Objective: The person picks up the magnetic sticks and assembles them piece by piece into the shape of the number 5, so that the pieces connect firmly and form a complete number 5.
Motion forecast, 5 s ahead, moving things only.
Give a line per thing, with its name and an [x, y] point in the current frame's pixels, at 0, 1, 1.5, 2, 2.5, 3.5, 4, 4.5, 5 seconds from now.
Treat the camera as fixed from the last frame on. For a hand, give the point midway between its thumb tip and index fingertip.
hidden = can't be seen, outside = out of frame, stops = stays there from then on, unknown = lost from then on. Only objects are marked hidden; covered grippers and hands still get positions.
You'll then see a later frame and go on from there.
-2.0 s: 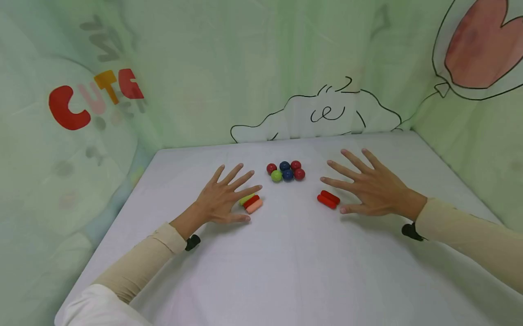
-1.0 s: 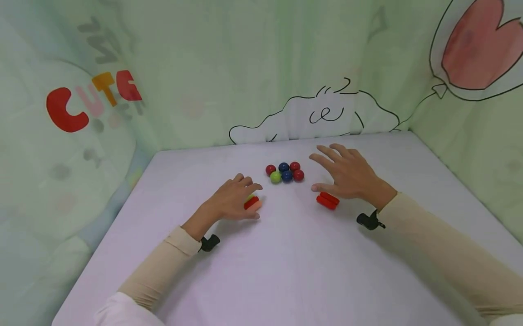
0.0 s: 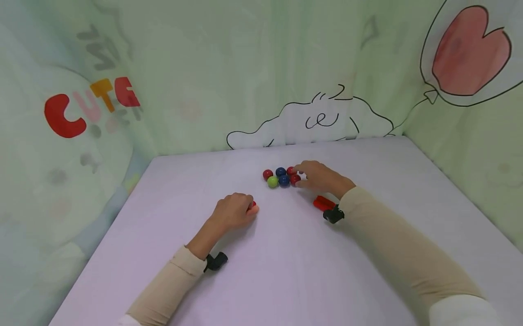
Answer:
red ball: [295, 180] [295, 181] [293, 185] [291, 191] [293, 198] [293, 203] stops
peach magnetic stick: [253, 211] [254, 212] [255, 212] [255, 212] [255, 212] [257, 212] [261, 207] [272, 203] [280, 204]
left hand: [262, 211] [263, 214] [262, 215] [263, 215] [263, 214] [269, 213] [276, 208] [288, 204] [294, 204]
right hand: [306, 179] [304, 182] [302, 185] [301, 191] [303, 198] [304, 204] stops

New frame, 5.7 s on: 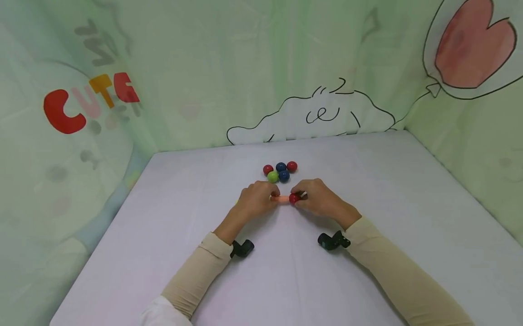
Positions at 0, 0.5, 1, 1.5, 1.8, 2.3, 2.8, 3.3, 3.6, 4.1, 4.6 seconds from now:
green ball: [273, 177] [273, 177] [273, 177] [273, 177] [273, 177] [273, 177] [270, 180] [266, 185] [264, 186] [265, 192] [269, 197]
left hand: [290, 199] [287, 195] [279, 190] [273, 188] [275, 184] [283, 177] [283, 180] [281, 184] [280, 188] [281, 195] [284, 199]

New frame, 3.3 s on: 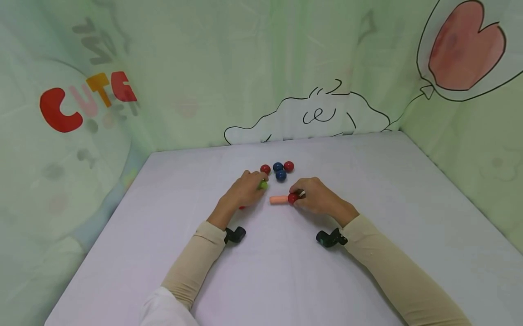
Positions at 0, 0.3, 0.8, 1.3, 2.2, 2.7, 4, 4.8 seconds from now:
green ball: [263, 185] [261, 186] [262, 191] [266, 196] stops
left hand: [278, 184] [277, 187] [278, 194] [281, 199] [282, 198] [279, 195] [262, 200] [261, 203]

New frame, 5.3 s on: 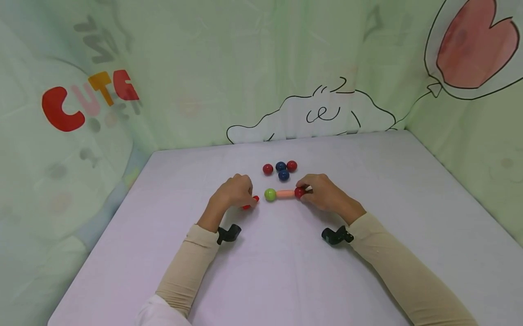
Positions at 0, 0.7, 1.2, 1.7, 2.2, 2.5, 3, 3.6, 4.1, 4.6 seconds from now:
red magnetic stick: [251, 203] [257, 205] [265, 206] [269, 206] stops
left hand: [264, 202] [277, 194] [284, 195] [286, 195] [285, 192] stops
right hand: [310, 192] [311, 190] [310, 190] [310, 190] [307, 186] [304, 180] [295, 172] [294, 177] [295, 177] [295, 172]

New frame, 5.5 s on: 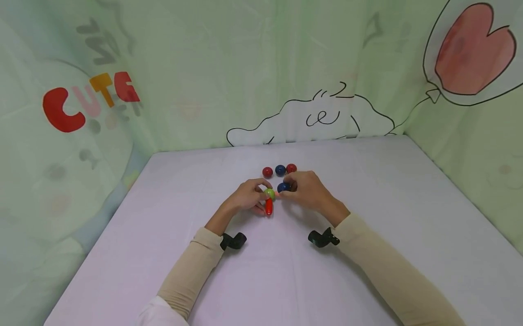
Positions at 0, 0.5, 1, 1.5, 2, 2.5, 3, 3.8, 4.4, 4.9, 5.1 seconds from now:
blue ball: [283, 188] [281, 201] [274, 215] [268, 220] stops
red magnetic stick: [321, 205] [321, 205] [321, 205] [321, 205] [321, 205] [321, 205] [321, 205] [321, 206] [319, 208] [307, 211] [302, 212]
right hand: [293, 189] [291, 201] [285, 215] [282, 219] [284, 219] [294, 203] [313, 196] [329, 203] [328, 207] [314, 209] [309, 211]

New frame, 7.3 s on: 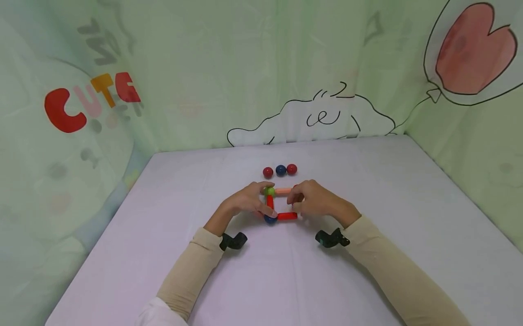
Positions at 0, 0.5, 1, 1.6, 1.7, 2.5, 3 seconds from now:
right hand: [303, 206] [307, 174] [306, 169] [306, 171] [305, 171] [305, 176] [309, 174]

